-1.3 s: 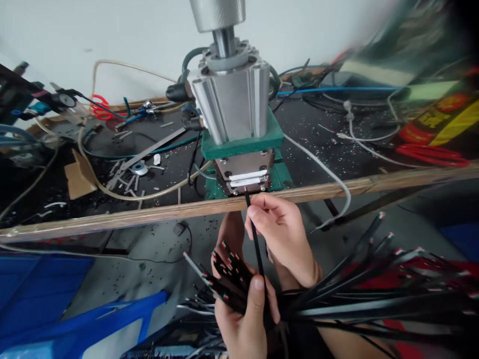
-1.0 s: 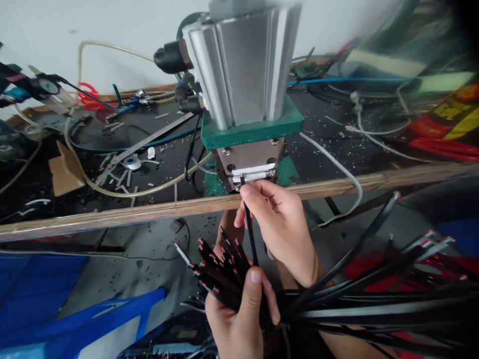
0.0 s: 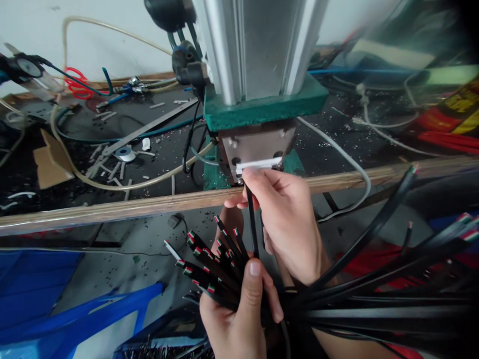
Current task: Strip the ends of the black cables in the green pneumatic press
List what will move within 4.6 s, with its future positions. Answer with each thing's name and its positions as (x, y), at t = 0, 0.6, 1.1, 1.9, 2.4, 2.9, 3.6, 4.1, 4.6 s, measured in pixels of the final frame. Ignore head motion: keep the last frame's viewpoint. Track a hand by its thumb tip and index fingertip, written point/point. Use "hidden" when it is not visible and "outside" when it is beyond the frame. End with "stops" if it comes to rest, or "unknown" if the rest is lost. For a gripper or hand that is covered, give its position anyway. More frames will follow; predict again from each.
bundle of black cables: (281, 305) (285, 306) (304, 308) (296, 311) (280, 289) (278, 286) (277, 289) (284, 302) (294, 305)
left hand: (258, 259)/(265, 274) (252, 261)/(261, 278) (268, 264)/(268, 280) (273, 273)/(262, 284) (270, 255)/(257, 295) (269, 252)/(257, 288) (266, 251)/(256, 273) (268, 262)/(262, 271) (265, 262)/(261, 269)
right hand: (234, 166)/(251, 202) (259, 187)/(254, 219) (304, 203)/(288, 247) (255, 208)/(262, 226) (242, 175)/(245, 211) (234, 172)/(243, 204) (230, 168)/(242, 202) (257, 200)/(252, 232) (290, 222)/(286, 266)

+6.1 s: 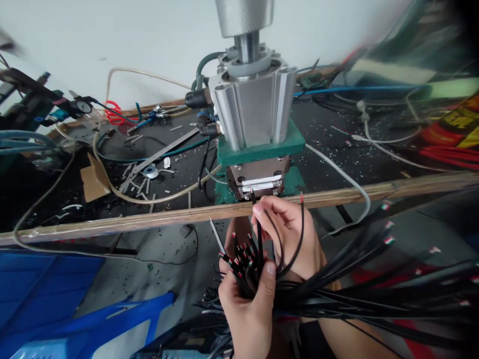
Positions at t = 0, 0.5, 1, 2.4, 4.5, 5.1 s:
bundle of black cables: (281, 296) (275, 291) (276, 293) (297, 307) (277, 296) (294, 311)
right hand: (246, 206)/(254, 227) (241, 195)/(253, 222) (239, 190)/(255, 215) (278, 239)/(277, 254) (244, 190)/(249, 215) (267, 224)/(258, 250)

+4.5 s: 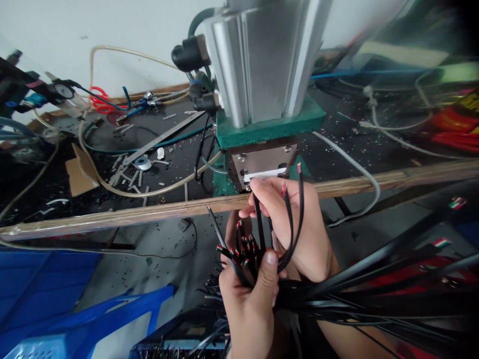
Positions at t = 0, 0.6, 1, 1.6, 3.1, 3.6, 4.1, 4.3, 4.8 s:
bundle of black cables: (283, 293) (302, 309) (304, 309) (302, 307) (291, 302) (290, 305) (290, 305) (292, 311) (311, 318)
left hand: (272, 251)/(273, 270) (285, 270)/(282, 278) (272, 266)/(259, 260) (285, 267)/(264, 274) (277, 263)/(265, 268) (277, 269)/(260, 265) (273, 269)/(261, 266) (274, 271)/(273, 282) (268, 272)/(259, 262)
right hand: (246, 179)/(251, 207) (273, 217)/(262, 244) (305, 232)/(295, 275) (278, 275)/(277, 274) (249, 180)/(255, 220) unknown

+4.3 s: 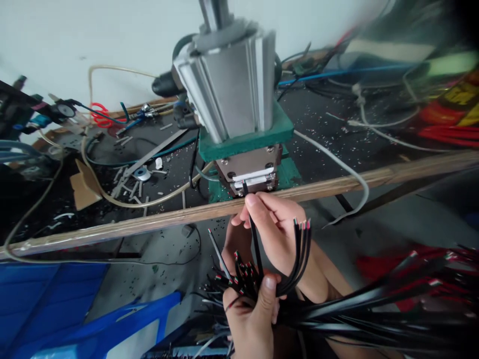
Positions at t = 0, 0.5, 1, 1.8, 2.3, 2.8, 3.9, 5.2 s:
bundle of black cables: (284, 310) (301, 316) (300, 302) (293, 307) (281, 298) (279, 294) (288, 310) (283, 300)
left hand: (269, 272)/(271, 284) (263, 274)/(256, 265) (279, 268)/(266, 272) (272, 264)/(275, 283) (272, 261)/(268, 264) (272, 262)/(265, 262) (272, 271)/(265, 272) (272, 267)/(261, 277)
right hand: (245, 194)/(242, 225) (276, 242)/(285, 276) (268, 279)/(270, 275) (244, 212)/(248, 226) (237, 188)/(244, 216) (237, 182)/(244, 212) (255, 218)/(242, 233) unknown

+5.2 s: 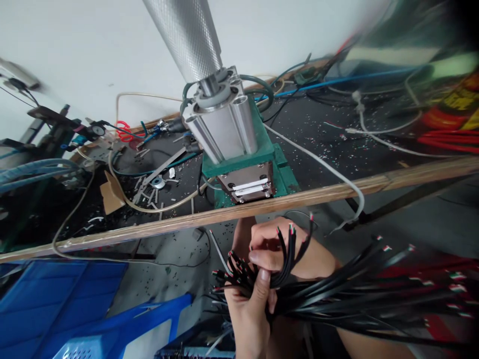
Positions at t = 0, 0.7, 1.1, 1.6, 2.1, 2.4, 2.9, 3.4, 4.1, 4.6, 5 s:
bundle of black cables: (280, 298) (280, 293) (275, 289) (274, 290) (282, 301) (288, 302) (287, 298) (288, 296) (280, 298) (275, 292) (269, 287)
left hand: (270, 267)/(261, 277) (269, 258)/(266, 262) (271, 254)/(267, 266) (271, 252)/(269, 264) (274, 270)/(272, 272) (274, 270)/(270, 269) (269, 267)/(265, 273) (271, 264)/(262, 273) (271, 262)/(275, 275) (270, 261)/(269, 268) (267, 254)/(261, 259)

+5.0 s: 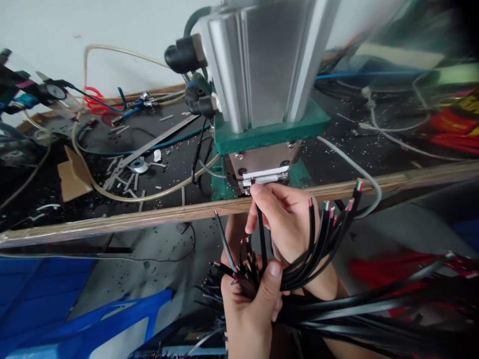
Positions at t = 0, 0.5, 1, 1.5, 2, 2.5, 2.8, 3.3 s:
bundle of black cables: (287, 302) (284, 301) (282, 301) (288, 313) (309, 319) (302, 310) (305, 309) (306, 316)
left hand: (280, 259)/(264, 261) (281, 258)/(264, 267) (271, 257)/(262, 267) (270, 268)/(252, 255) (267, 267)/(259, 256) (278, 267)/(258, 254) (282, 266)/(267, 262) (282, 269)/(266, 271)
right hand: (239, 184)/(252, 221) (236, 182)/(252, 215) (234, 179)/(251, 215) (250, 198)/(250, 230) (273, 240)/(287, 267) (265, 286)/(266, 276) (264, 272)/(270, 275) (259, 210)/(269, 224)

